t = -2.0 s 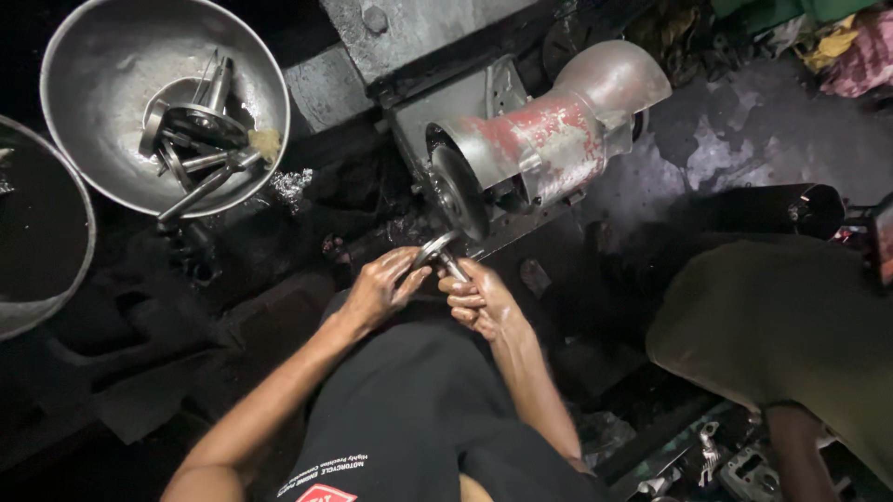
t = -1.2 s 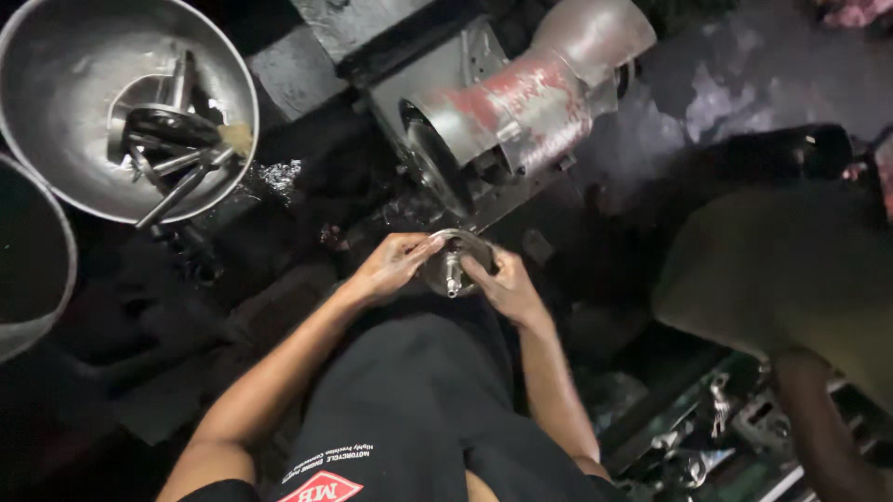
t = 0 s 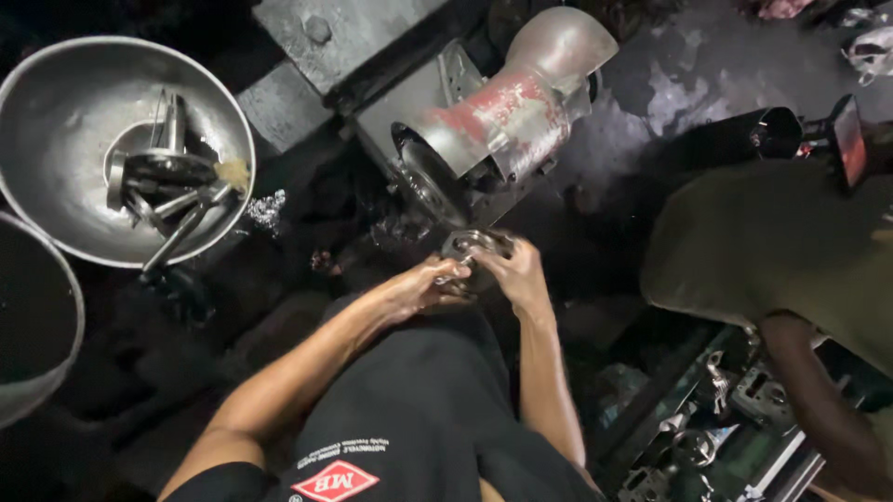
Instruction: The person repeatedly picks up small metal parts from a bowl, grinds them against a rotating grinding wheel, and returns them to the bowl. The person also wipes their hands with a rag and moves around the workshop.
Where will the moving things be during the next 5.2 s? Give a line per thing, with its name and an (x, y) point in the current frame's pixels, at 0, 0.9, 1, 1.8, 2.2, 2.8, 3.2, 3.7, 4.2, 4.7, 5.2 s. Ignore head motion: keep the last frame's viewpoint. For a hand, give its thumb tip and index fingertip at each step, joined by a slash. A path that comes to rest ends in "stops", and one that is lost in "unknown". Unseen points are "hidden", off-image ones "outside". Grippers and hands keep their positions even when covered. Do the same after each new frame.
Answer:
steel crankshaft half (disc with shaft): (472, 259) (450, 234) (448, 234) (439, 232) (457, 247) (462, 247) (437, 226) (468, 237) (467, 248) (444, 237) (441, 240)
left hand: (464, 274)/(467, 263) (424, 213)/(450, 231) (424, 217)/(451, 238) (413, 224)/(445, 250) (433, 230)/(453, 237) (437, 227)/(457, 237) (415, 218)/(439, 232) (445, 229)/(464, 241) (447, 241)/(465, 251) (430, 239)/(443, 246) (424, 240)/(436, 251)
right hand: (475, 254)/(476, 240) (455, 240)/(457, 231) (454, 245)/(453, 237) (441, 246)/(442, 241) (460, 263)/(463, 238) (470, 262)/(472, 240) (444, 241)/(442, 230) (472, 257)/(483, 223) (475, 263)/(486, 231) (451, 253)/(458, 231) (450, 252)/(455, 227)

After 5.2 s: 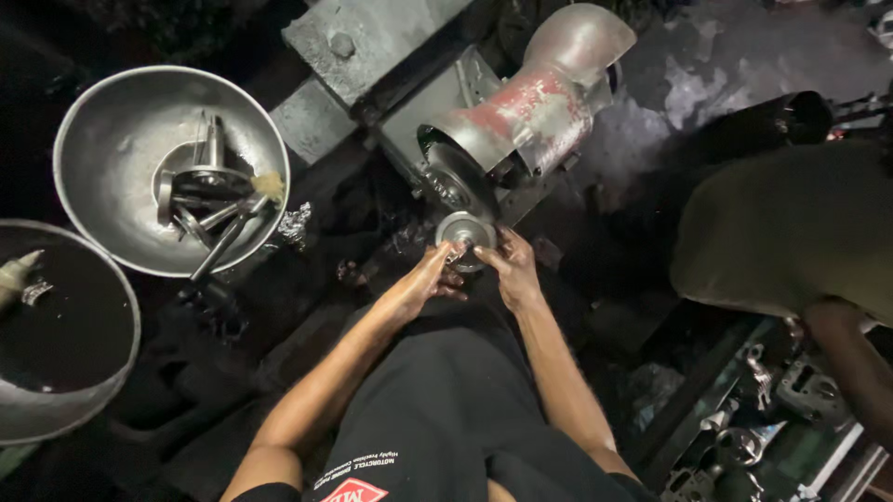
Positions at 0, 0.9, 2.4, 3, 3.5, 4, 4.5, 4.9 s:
steel crankshaft half (disc with shaft): (465, 240) (478, 235) (492, 245) (254, 381) (255, 386) (256, 392) (420, 253) (472, 238)
left hand: (449, 241)/(460, 252) (454, 233)/(473, 235) (480, 256)/(481, 239) (279, 333)/(302, 325) (261, 352)/(282, 346) (259, 353)/(278, 349) (392, 250)/(411, 254) (443, 218)/(471, 230)
right hand: (474, 251)/(479, 227) (489, 237)/(490, 217) (499, 259)/(502, 229) (261, 397)/(255, 377) (246, 416)/(220, 386) (263, 422)/(240, 387) (431, 266)/(429, 246) (478, 237)/(479, 221)

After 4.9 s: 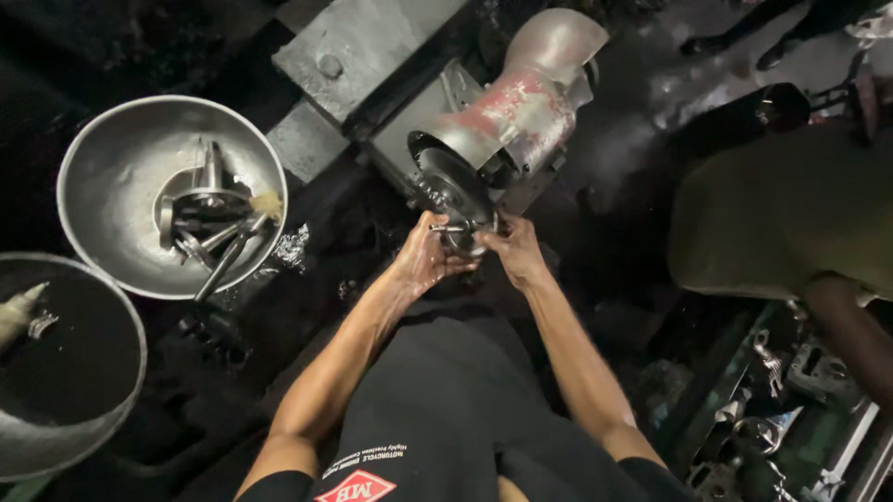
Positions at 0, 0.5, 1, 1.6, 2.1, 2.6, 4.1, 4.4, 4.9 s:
steel crankshaft half (disc with shaft): (469, 233) (480, 234) (489, 241) (491, 241) (492, 246) (477, 229) (487, 244) (483, 237) (482, 244)
left hand: (439, 215)/(468, 225) (445, 215)/(472, 229) (467, 237)/(486, 245) (466, 230)/(487, 242) (465, 232)/(486, 242) (434, 216)/(473, 219) (443, 237)/(482, 231) (443, 225)/(487, 227) (452, 231)/(476, 221)
right hand: (475, 232)/(475, 217) (483, 240)/(487, 224) (496, 250)/(498, 232) (496, 253)/(497, 234) (494, 257)/(495, 230) (486, 237)/(489, 211) (484, 256)/(486, 232) (489, 240)/(497, 210) (485, 257)/(478, 236)

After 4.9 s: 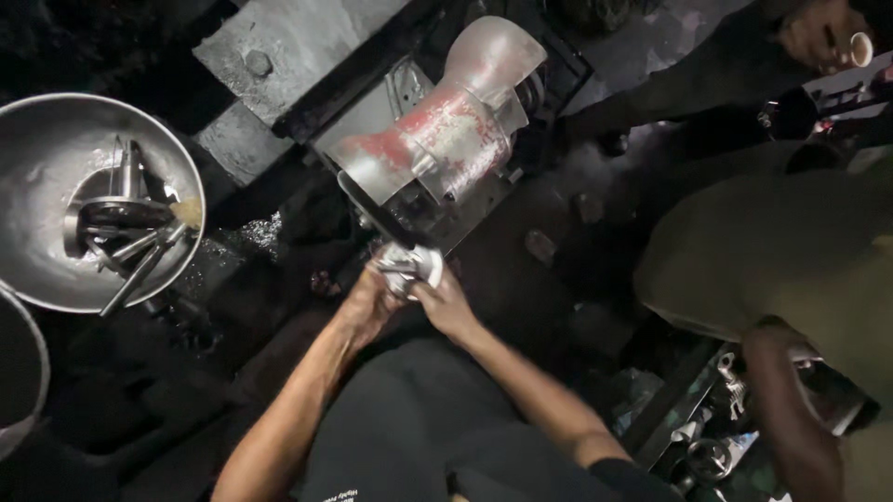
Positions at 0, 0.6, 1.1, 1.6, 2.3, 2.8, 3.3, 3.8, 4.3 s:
steel crankshaft half (disc with shaft): (412, 271) (455, 286) (412, 262) (427, 276) (446, 297) (431, 276) (354, 306) (43, 417) outside
dark-handled brush with pale bristles: (149, 261) (149, 261) (149, 261) (149, 261) (149, 261) (149, 261) (149, 261) (170, 267) (81, 254)
left hand: (372, 259)/(409, 245) (402, 294)/(442, 271) (363, 251)/(410, 248) (384, 271)/(417, 253) (432, 278)/(447, 275) (434, 263)/(443, 269) (359, 273)/(368, 269) (31, 444)/(8, 377) outside
right hand: (414, 284)/(411, 260) (455, 324)/(485, 262) (415, 268)/(420, 259) (422, 295)/(423, 265) (451, 306)/(468, 257) (415, 267)/(431, 255) (330, 293)/(326, 283) (69, 340)/(59, 309) outside

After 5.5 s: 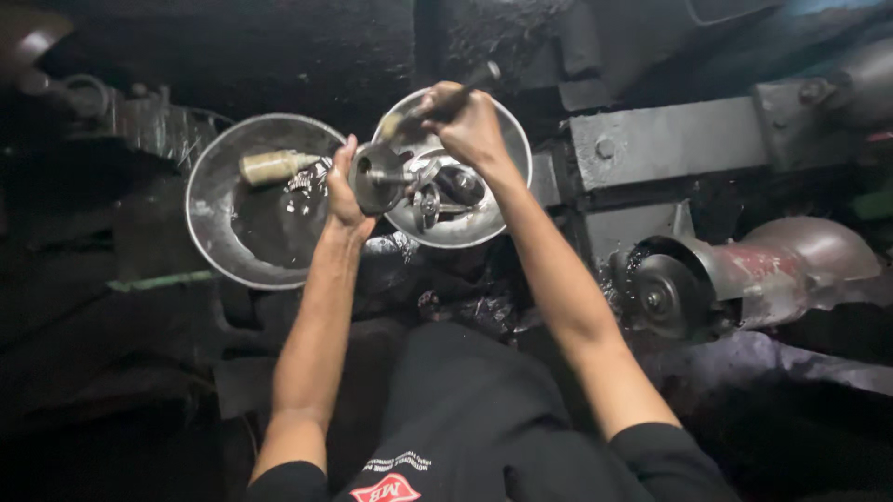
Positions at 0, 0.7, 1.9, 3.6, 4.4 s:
steel crankshaft half (disc with shaft): (380, 179) (424, 177) (424, 153) (435, 155) (435, 155)
dark-handled brush with pale bristles: (441, 103) (476, 162) (452, 243) (441, 244) (441, 244)
left hand: (347, 136)/(392, 135) (391, 123)/(437, 127) (453, 153)/(428, 113) unknown
right hand: (420, 128)/(421, 113) (472, 166)/(476, 157) (465, 253)/(445, 221) (533, 305)/(523, 296) (636, 360)/(642, 352)

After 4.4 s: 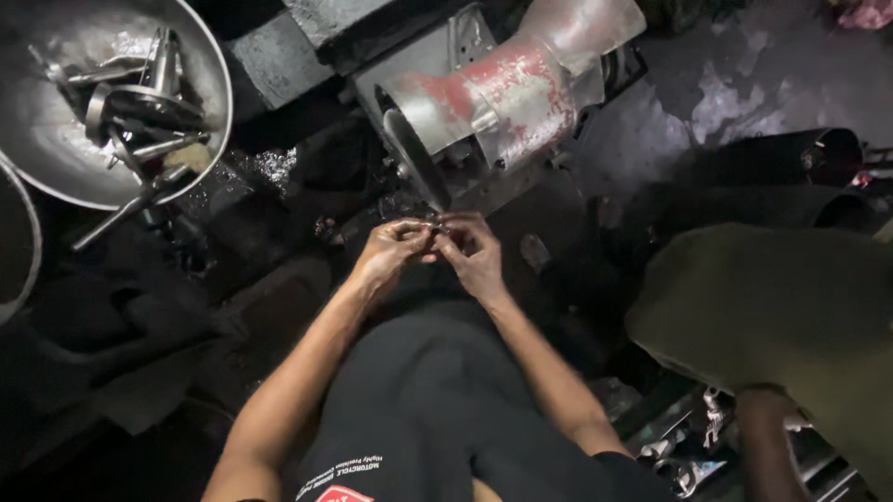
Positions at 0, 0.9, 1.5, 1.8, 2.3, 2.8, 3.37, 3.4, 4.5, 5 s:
small dark metal part: (431, 227) (449, 220) (453, 222) (449, 221) (458, 220) (457, 222) (459, 217) (460, 217) hidden hidden
left hand: (428, 229)/(433, 224) (439, 215)/(457, 222) (446, 218)/(460, 222) (448, 223)/(456, 220) (453, 222)/(464, 224) (455, 223)/(467, 226) (454, 219)/(461, 227) (455, 219)/(462, 227) (53, 223)/(49, 194) unknown
right hand: (438, 239)/(442, 227) (445, 213)/(456, 203) (448, 214)/(459, 204) (446, 217)/(457, 207) (446, 215)/(457, 207) (448, 215)/(458, 207) (448, 211)/(458, 201) (448, 211)/(458, 201) (238, 197)/(220, 176) (325, 257)/(319, 248)

